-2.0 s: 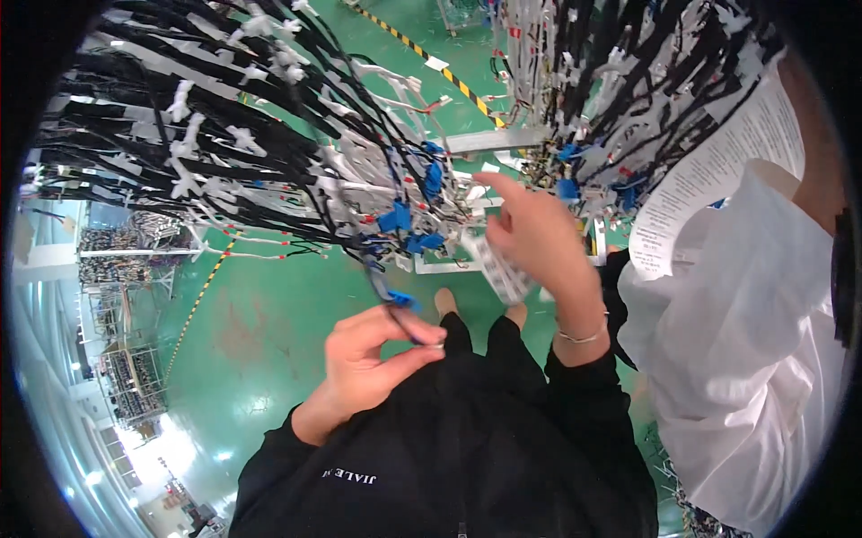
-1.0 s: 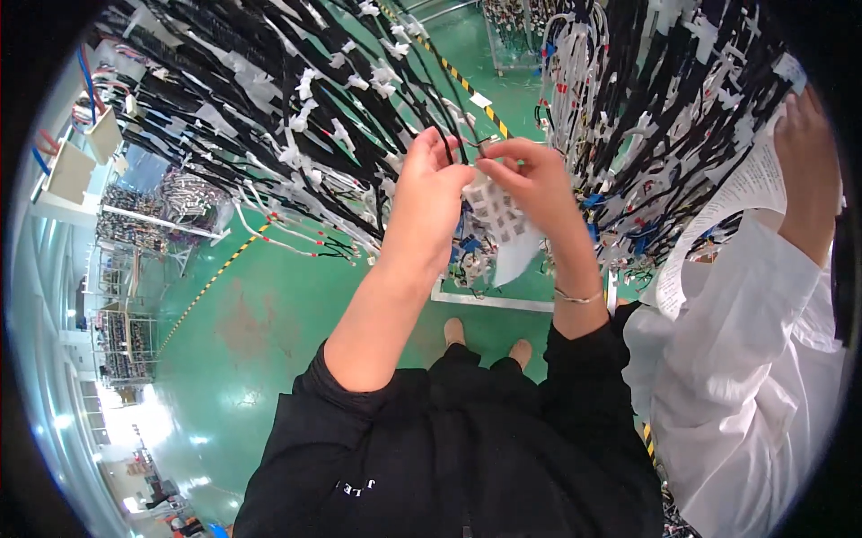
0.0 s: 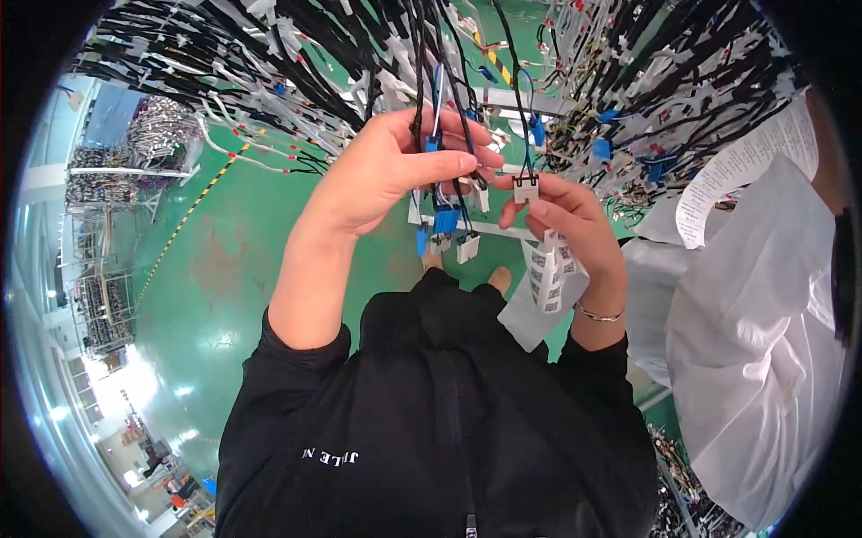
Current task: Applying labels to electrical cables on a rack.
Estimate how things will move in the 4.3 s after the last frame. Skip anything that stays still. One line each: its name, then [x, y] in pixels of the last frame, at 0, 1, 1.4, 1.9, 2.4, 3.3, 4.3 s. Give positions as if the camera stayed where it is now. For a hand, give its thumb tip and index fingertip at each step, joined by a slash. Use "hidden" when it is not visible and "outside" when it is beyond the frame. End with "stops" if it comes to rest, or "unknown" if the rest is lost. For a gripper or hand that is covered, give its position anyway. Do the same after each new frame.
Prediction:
sheet of QR code labels: [547, 282] [557, 276] [570, 290] [576, 294] [547, 305] [501, 289] [508, 241]
black cable with white and blue connectors: [465, 222] [500, 219] [536, 203] [536, 209] [514, 205] [531, 194] [557, 182]
black cable with white and blue connectors: [527, 168] [543, 157] [553, 157] [560, 169] hidden hidden hidden
bunch of black cables with blue connectors: [435, 161] [454, 159] [481, 141] [464, 140] [460, 147] [438, 138] [438, 138]
left hand: [469, 156]/[481, 140] [490, 162]/[498, 142] [510, 138]/[504, 131] [501, 133]/[506, 111] [475, 125]/[487, 100] [485, 294]/[484, 209] [512, 264]/[508, 244]
right hand: [532, 202]/[501, 189] [552, 172]/[524, 161] [567, 173]/[534, 173] [572, 195]/[537, 203] [537, 230]/[508, 189] [542, 230]/[532, 215] [525, 270]/[544, 199]

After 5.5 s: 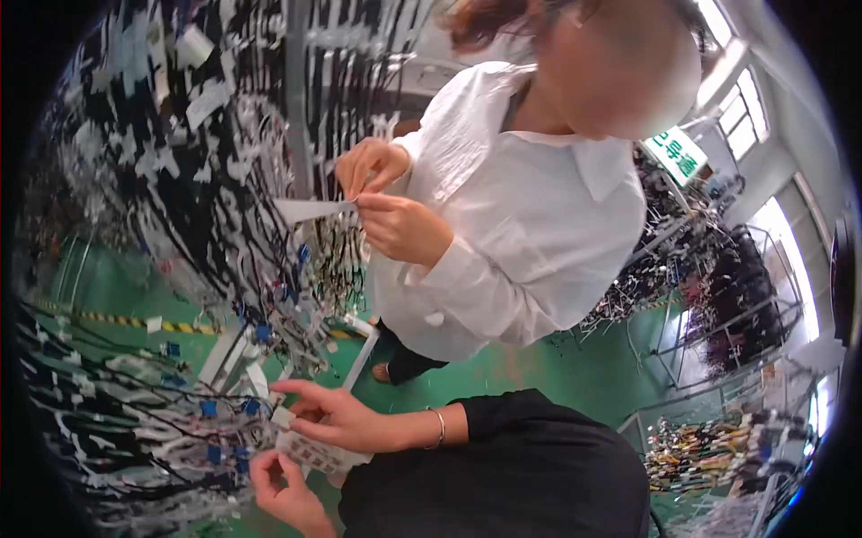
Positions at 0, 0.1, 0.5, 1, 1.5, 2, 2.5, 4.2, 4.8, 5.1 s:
sheet of QR code labels: [321, 455] [319, 450] [329, 441] [332, 443] [330, 439] [328, 439] [349, 429] [311, 431] [287, 412] [279, 460]
black cable with white and blue connectors: [263, 410] [262, 417] [279, 406] [276, 409] [276, 404] [274, 403] [290, 390] [254, 393] hidden hidden
left hand: [280, 452]/[278, 450] [279, 457]/[273, 452] [288, 446]/[278, 442] [300, 455]/[282, 445] [295, 442]/[282, 436] [297, 462]/[278, 433] [307, 412]/[293, 410] [208, 443]/[179, 432] [236, 441]/[226, 432] [209, 496]/[198, 485]
right hand: [295, 425]/[274, 396] [302, 426]/[280, 400] [314, 437]/[292, 401] [312, 441]/[288, 404] [311, 436]/[287, 402] [309, 434]/[287, 401] [318, 405]/[297, 385] [277, 404]/[267, 396] [282, 397]/[270, 368] [262, 449]/[245, 424]

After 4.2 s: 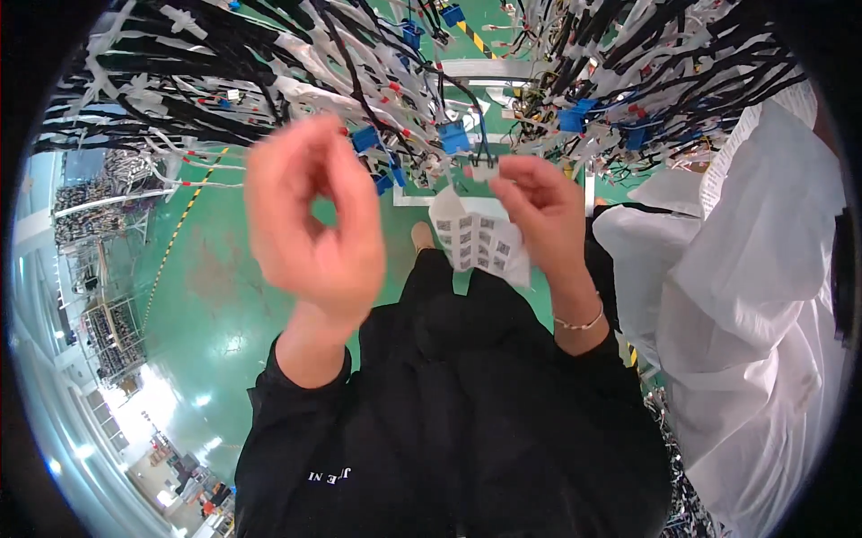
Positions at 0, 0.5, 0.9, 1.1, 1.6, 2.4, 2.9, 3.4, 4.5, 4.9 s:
sheet of QR code labels: [480, 242] [487, 201] [414, 215] [433, 206] [457, 258] [470, 205] [474, 192] [456, 305] [508, 346] [522, 341]
bunch of black cables with blue connectors: [370, 121] [370, 121] [370, 121] [370, 121] [370, 121] [370, 121] [273, 108] [318, 228] [350, 254] [387, 243]
left hand: [365, 143]/[337, 95] [403, 169]/[403, 147] [291, 180]/[294, 158] [303, 191]/[306, 171] [379, 196]/[379, 163] [298, 194]/[281, 177] [274, 100]/[260, 103] [312, 205]/[331, 213] [349, 282]/[376, 238] [420, 276]/[431, 267]
right hand: [490, 183]/[490, 162] [502, 183]/[534, 152] [413, 188]/[431, 152] [436, 171]/[437, 144] [449, 174]/[425, 170] [480, 133]/[470, 143] [477, 134]/[474, 115] [424, 275]/[401, 221] [503, 265]/[444, 229] [507, 246]/[463, 230]

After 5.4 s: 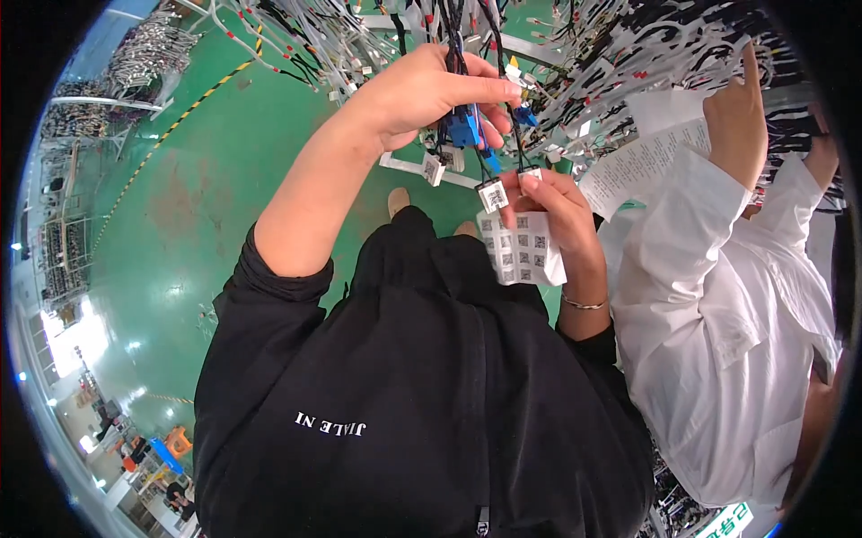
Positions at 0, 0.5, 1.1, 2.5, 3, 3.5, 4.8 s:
sheet of QR code labels: [520, 247] [509, 243] [507, 261] [541, 134] [541, 105] outside outside
bunch of black cables with blue connectors: [463, 108] [478, 108] [540, 123] [372, 143] [185, 140] [153, 133] [147, 167]
left hand: [516, 92]/[512, 105] [478, 110]/[511, 82] [538, 160]/[550, 98] [345, 141]/[435, 89] [187, 180]/[210, 160] [147, 149]/[173, 158] [157, 194]/[174, 175]
right hand: [525, 176]/[496, 184] [526, 175]/[510, 172] [515, 207]/[523, 167] [501, 53]/[473, 39] [513, 34]/[513, 35] outside outside

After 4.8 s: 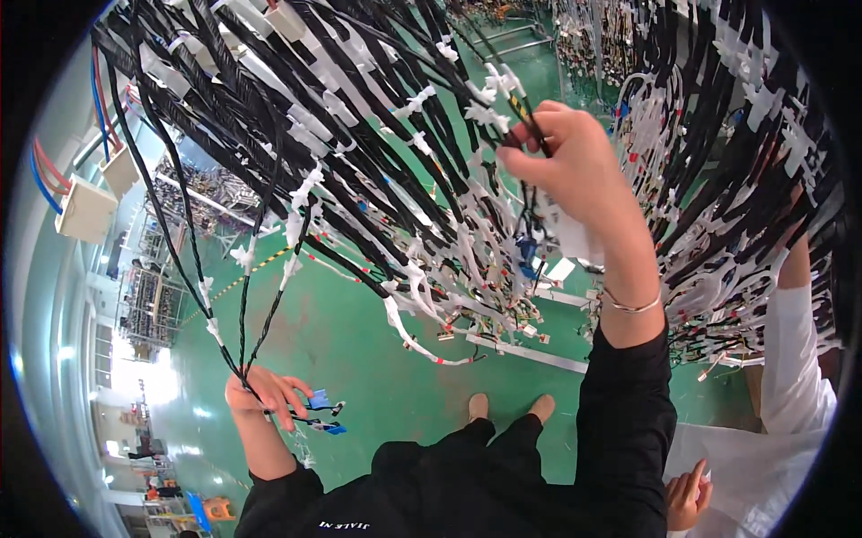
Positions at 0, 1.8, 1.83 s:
sheet of QR code labels: [572, 231] [587, 486] [587, 489]
bunch of black cables with blue connectors: [250, 387] [534, 379] [535, 379]
black cable harness with white clips: [533, 141] [589, 371] [584, 373]
left hand: [259, 407]/[271, 409] [537, 390]/[616, 323] [528, 387]/[619, 321]
right hand: [507, 149]/[523, 142] [539, 401]/[558, 360] [544, 410]/[569, 364]

